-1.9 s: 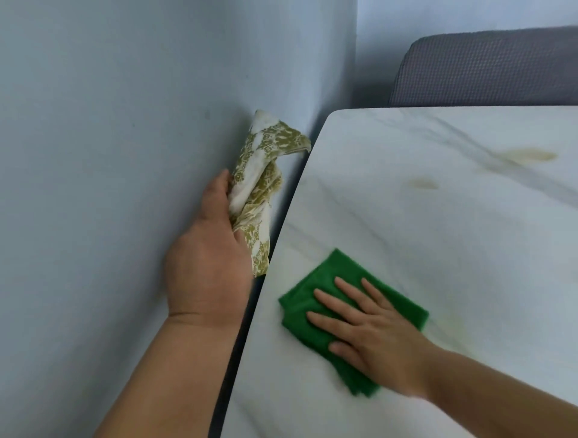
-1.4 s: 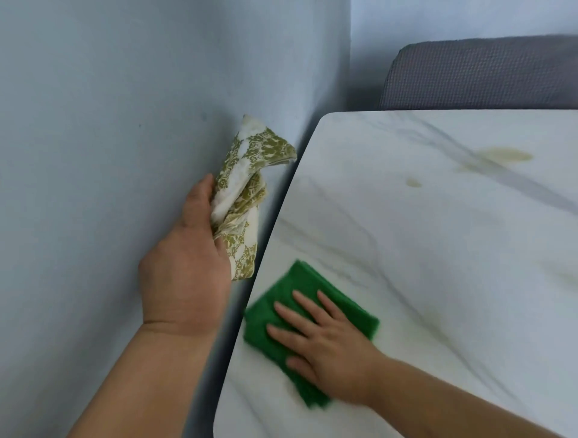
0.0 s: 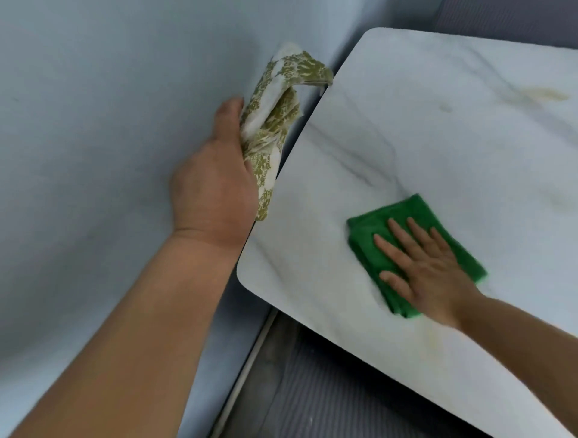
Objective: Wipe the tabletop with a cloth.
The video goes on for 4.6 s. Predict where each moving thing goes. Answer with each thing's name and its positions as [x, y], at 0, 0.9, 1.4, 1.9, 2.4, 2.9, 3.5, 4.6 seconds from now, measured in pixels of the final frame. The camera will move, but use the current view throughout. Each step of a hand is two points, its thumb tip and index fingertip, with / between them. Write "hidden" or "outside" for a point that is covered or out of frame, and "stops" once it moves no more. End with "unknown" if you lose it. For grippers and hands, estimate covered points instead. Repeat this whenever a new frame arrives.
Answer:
green cleaning cloth: [411, 253] [441, 364] [403, 292] [427, 218] [458, 220] [522, 222] [488, 207] [454, 164]
stack of gold and white patterned mats: [271, 126] [330, 186] [331, 163] [308, 133] [322, 177] [311, 184] stops
left hand: [237, 151]/[231, 88] [318, 213]/[316, 152] [323, 176]/[319, 119] [305, 136]/[299, 118] [321, 177]/[300, 139] [406, 232]/[386, 204] [410, 239]/[389, 208] [407, 239]/[388, 207]
right hand: [383, 271]/[377, 233] [422, 424]/[400, 355] [371, 308]/[364, 270] [393, 227]/[392, 197] [422, 223]/[427, 192] [481, 220]/[485, 195] [463, 214]/[455, 184] [428, 162]/[431, 139]

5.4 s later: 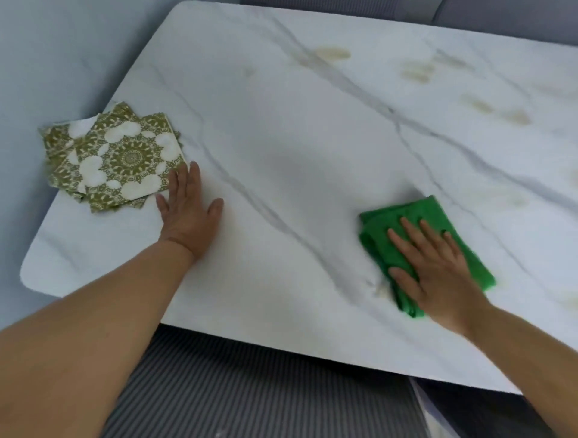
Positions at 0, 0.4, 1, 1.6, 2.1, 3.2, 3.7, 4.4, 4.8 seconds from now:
green cleaning cloth: [421, 253] [260, 257] [473, 346] [576, 333] outside outside outside [544, 197] [403, 215]
left hand: [213, 197]/[189, 163] [172, 222]/[156, 194] [297, 268]/[273, 239] [504, 324]/[494, 326] [474, 277]/[474, 264] [532, 131]/[548, 127] [488, 226]/[503, 235] [341, 245]/[308, 219] [330, 254]/[298, 225]
right hand: [393, 267]/[391, 228] [222, 289]/[220, 239] [455, 387]/[432, 332] [543, 346]/[534, 332] outside outside outside [491, 177]/[497, 153] [360, 226]/[345, 203]

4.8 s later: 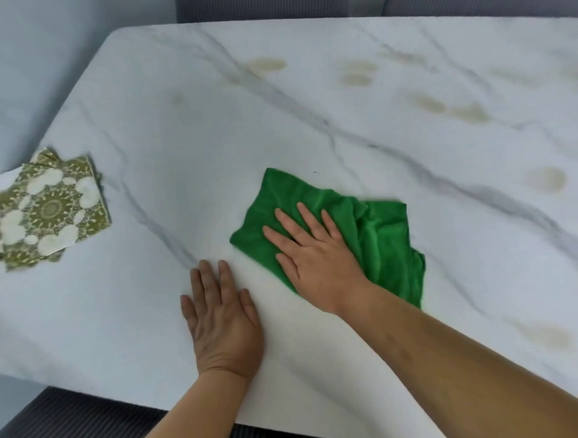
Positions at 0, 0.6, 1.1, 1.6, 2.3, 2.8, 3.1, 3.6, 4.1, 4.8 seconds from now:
green cleaning cloth: [330, 239] [406, 310] [293, 343] [556, 403] outside [469, 179] outside outside outside outside
left hand: [240, 293]/[216, 260] [232, 277]/[211, 248] [142, 289]/[136, 264] [342, 323]/[318, 302] [436, 342]/[395, 311] [437, 332]/[390, 304] [444, 344]/[394, 312] [425, 333]/[390, 302] [453, 341]/[413, 309] outside
right hand: [279, 256]/[269, 230] [353, 326]/[341, 286] [219, 401]/[203, 350] outside/[473, 411] [536, 363]/[494, 326] [418, 183]/[405, 156] [544, 282]/[512, 248] [564, 358]/[522, 313] outside/[573, 364] outside/[543, 431]

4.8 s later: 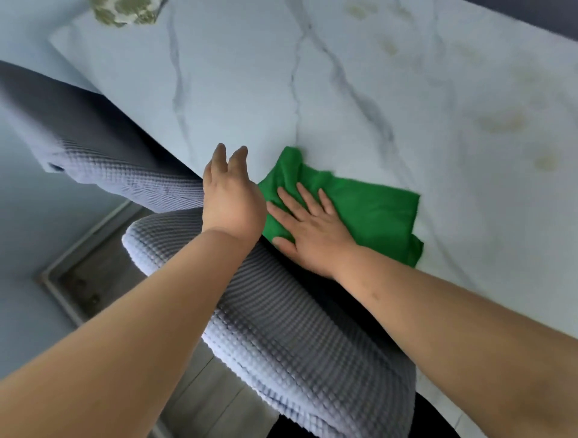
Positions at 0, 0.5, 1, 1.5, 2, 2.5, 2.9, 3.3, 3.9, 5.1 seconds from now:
green cleaning cloth: [336, 212] [431, 284] [510, 200] [492, 152] [447, 114] [427, 116] [339, 111] [340, 180] [486, 299] [544, 81]
left hand: [237, 179]/[236, 144] [321, 223]/[300, 194] [364, 240]/[340, 230] [358, 237]/[336, 219] [361, 227]/[329, 213] [356, 234]/[328, 217] [355, 227]/[327, 216] [373, 275]/[336, 261] [453, 362]/[416, 343] [517, 176]/[479, 180]
right hand: [274, 236]/[269, 199] [400, 330]/[374, 293] [455, 212]/[445, 181] [436, 150]/[431, 124] [395, 118]/[389, 94] [392, 138]/[369, 121] [307, 138]/[286, 121] [319, 232]/[287, 219] [507, 401]/[449, 378] [549, 118]/[506, 117]

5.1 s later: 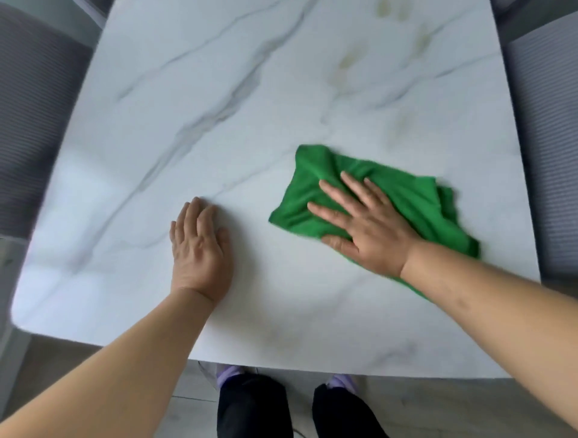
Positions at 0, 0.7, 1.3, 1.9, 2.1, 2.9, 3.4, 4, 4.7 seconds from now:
green cleaning cloth: [375, 208] [368, 111] [344, 98] [408, 135] [330, 160] [409, 173] [342, 271] [465, 301] [403, 100]
left hand: [218, 231]/[211, 210] [220, 229]/[214, 210] [213, 225]/[210, 208] [232, 263]/[211, 240] [254, 327]/[231, 302] [357, 360]/[320, 338] [385, 426]/[341, 430] [397, 397]/outside [426, 258]/[385, 292]
right hand: [324, 235]/[312, 202] [322, 98]/[327, 73] [294, 90]/[297, 69] [349, 139]/[340, 112] [276, 182]/[262, 152] [362, 213]/[336, 184] [323, 351]/[279, 339] [533, 355]/[488, 380] [377, 146]/[341, 125]

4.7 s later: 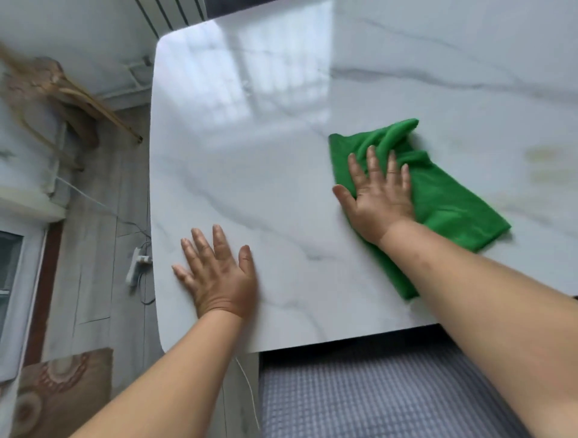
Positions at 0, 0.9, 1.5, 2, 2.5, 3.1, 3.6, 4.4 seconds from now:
green cleaning cloth: [408, 199] [337, 209] [397, 226] [482, 227] [489, 182] [434, 161] [468, 156] outside
left hand: [242, 249]/[212, 227] [245, 249]/[222, 231] [239, 243]/[216, 220] [328, 210]/[301, 183] [405, 203]/[361, 186] [390, 215]/[360, 195] [394, 199]/[355, 182] [394, 198]/[367, 176]
right hand: [336, 183]/[352, 151] [301, 218]/[291, 194] [355, 237]/[345, 205] [436, 248]/[414, 219] [441, 199]/[416, 176] [407, 179]/[383, 160] [419, 159]/[410, 133] [556, 229]/[538, 192]

